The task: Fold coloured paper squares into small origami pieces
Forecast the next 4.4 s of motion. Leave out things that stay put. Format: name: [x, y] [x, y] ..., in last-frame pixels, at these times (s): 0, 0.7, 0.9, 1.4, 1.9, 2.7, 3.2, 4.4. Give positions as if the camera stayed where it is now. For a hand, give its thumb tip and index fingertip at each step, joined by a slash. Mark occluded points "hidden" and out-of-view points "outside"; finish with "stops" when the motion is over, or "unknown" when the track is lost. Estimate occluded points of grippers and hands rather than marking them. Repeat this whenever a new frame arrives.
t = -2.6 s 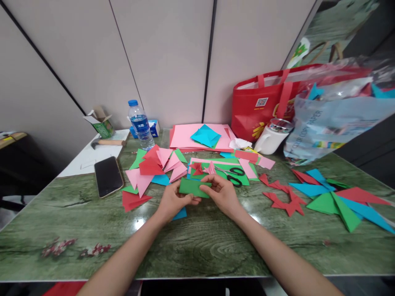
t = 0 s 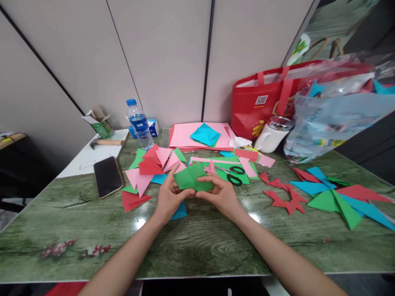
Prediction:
left hand: [196, 191]/[182, 165] [194, 190]/[189, 177] [193, 190]/[190, 180] [194, 191]/[189, 182] [195, 191]/[190, 183] [194, 189]/[189, 183] [197, 195]/[190, 181] [195, 192]/[195, 178]
right hand: [197, 192]/[197, 181] [197, 193]/[201, 177] [196, 194]/[204, 169] [195, 196]/[200, 174] [195, 196]/[198, 178] [197, 196]/[196, 186] [196, 194]/[198, 193] [195, 191]/[198, 185]

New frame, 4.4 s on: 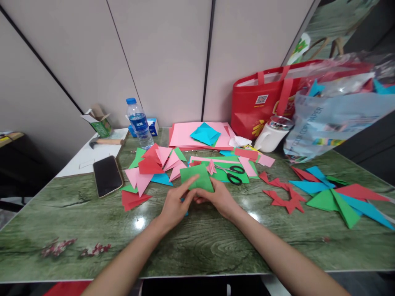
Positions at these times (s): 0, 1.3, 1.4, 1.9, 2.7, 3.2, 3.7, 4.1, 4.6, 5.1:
left hand: [195, 191]/[195, 178] [198, 192]/[196, 178] [198, 192]/[196, 177] [199, 193]/[195, 176] [199, 192]/[196, 176] [200, 192]/[196, 177] [199, 193]/[197, 178] [198, 194]/[200, 193] [199, 196]/[200, 190] [195, 193]/[194, 186]
right hand: [195, 190]/[198, 184] [197, 188]/[209, 182] [197, 188]/[210, 178] [197, 189]/[205, 173] [199, 188]/[201, 178] [199, 189]/[202, 178] [199, 188]/[202, 177] [198, 189]/[201, 175] [199, 195]/[201, 184] [204, 186]/[203, 177]

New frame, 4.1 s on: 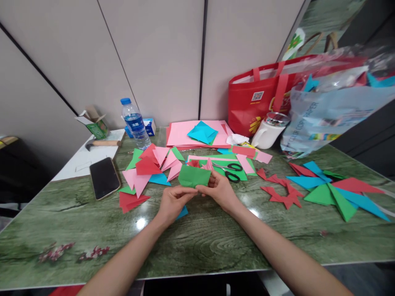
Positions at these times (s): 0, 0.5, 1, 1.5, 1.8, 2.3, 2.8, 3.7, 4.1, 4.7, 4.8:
left hand: [196, 194]/[198, 193] [197, 195]/[198, 189] [193, 193]/[192, 186] [189, 184]/[190, 178] [181, 179]/[182, 172] [186, 183]/[187, 173] [195, 192]/[192, 175] [195, 192]/[192, 175] [195, 191]/[192, 177] [192, 190]/[189, 175] [190, 189]/[189, 175]
right hand: [196, 188]/[199, 175] [197, 194]/[199, 183] [202, 185]/[200, 176] [201, 182]/[198, 180] [198, 190]/[192, 186] [192, 197]/[192, 193] [196, 186]/[202, 187] [195, 188]/[203, 186] [195, 190]/[201, 186] [200, 185]/[202, 181] [203, 182]/[202, 180]

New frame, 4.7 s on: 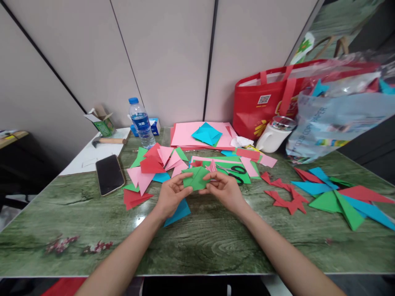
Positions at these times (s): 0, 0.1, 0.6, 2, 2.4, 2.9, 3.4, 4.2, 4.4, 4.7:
left hand: [195, 189]/[193, 174] [194, 189]/[193, 175] [192, 188]/[192, 176] [195, 188]/[196, 180] [199, 194]/[198, 181] [198, 191]/[196, 180] [199, 191]/[197, 180] [197, 191]/[195, 179] [195, 189]/[194, 178] [198, 193]/[197, 176]
right hand: [204, 185]/[205, 181] [207, 182]/[206, 181] [210, 180]/[203, 182] [196, 193]/[202, 191] [198, 189]/[206, 188] [201, 186]/[205, 183] [201, 185]/[206, 184] [203, 188]/[202, 181] [206, 183]/[204, 180] [204, 185]/[203, 180]

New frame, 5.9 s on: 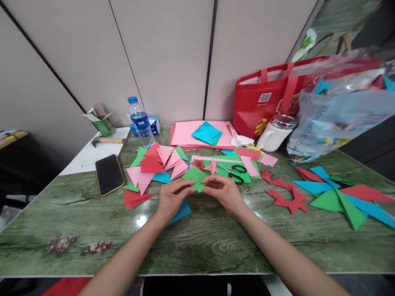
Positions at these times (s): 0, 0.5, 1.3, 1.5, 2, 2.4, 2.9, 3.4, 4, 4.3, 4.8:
green folded origami paper: [196, 178] [194, 176] [195, 177] [195, 177] [195, 179] [195, 181] [192, 184] [195, 187] stops
left hand: [195, 189]/[196, 184] [192, 188]/[196, 185] [195, 187]/[190, 178] [196, 187]/[185, 168] [197, 189]/[191, 175] [197, 190]/[193, 184] [193, 188]/[191, 186] [185, 190]/[195, 178] [194, 187]/[193, 179] [192, 186]/[193, 179] [193, 188]/[196, 181]
right hand: [201, 190]/[203, 184] [198, 192]/[199, 188] [198, 189]/[205, 184] [197, 188]/[207, 184] [197, 189]/[208, 181] [197, 190]/[204, 179] [198, 191]/[198, 180] [201, 185]/[201, 179] [200, 188]/[198, 178] [200, 188]/[196, 181] [200, 189]/[198, 183]

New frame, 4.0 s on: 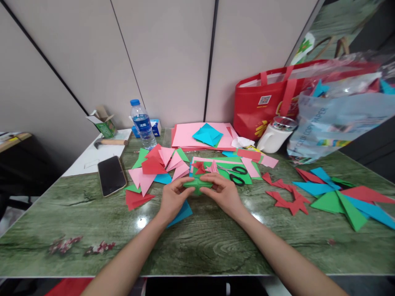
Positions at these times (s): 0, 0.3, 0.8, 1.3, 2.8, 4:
green folded origami paper: [197, 186] [197, 187] [198, 188] [199, 188] [198, 190] [202, 197]
left hand: [195, 188]/[195, 180] [194, 188]/[195, 180] [195, 189]/[197, 182] [194, 188]/[198, 184] [200, 193]/[198, 185] [206, 198]/[205, 204]
right hand: [202, 189]/[200, 180] [201, 190]/[197, 182] [201, 190]/[200, 184] [200, 190]/[198, 184] [200, 193]/[199, 184] [199, 193]/[201, 194]

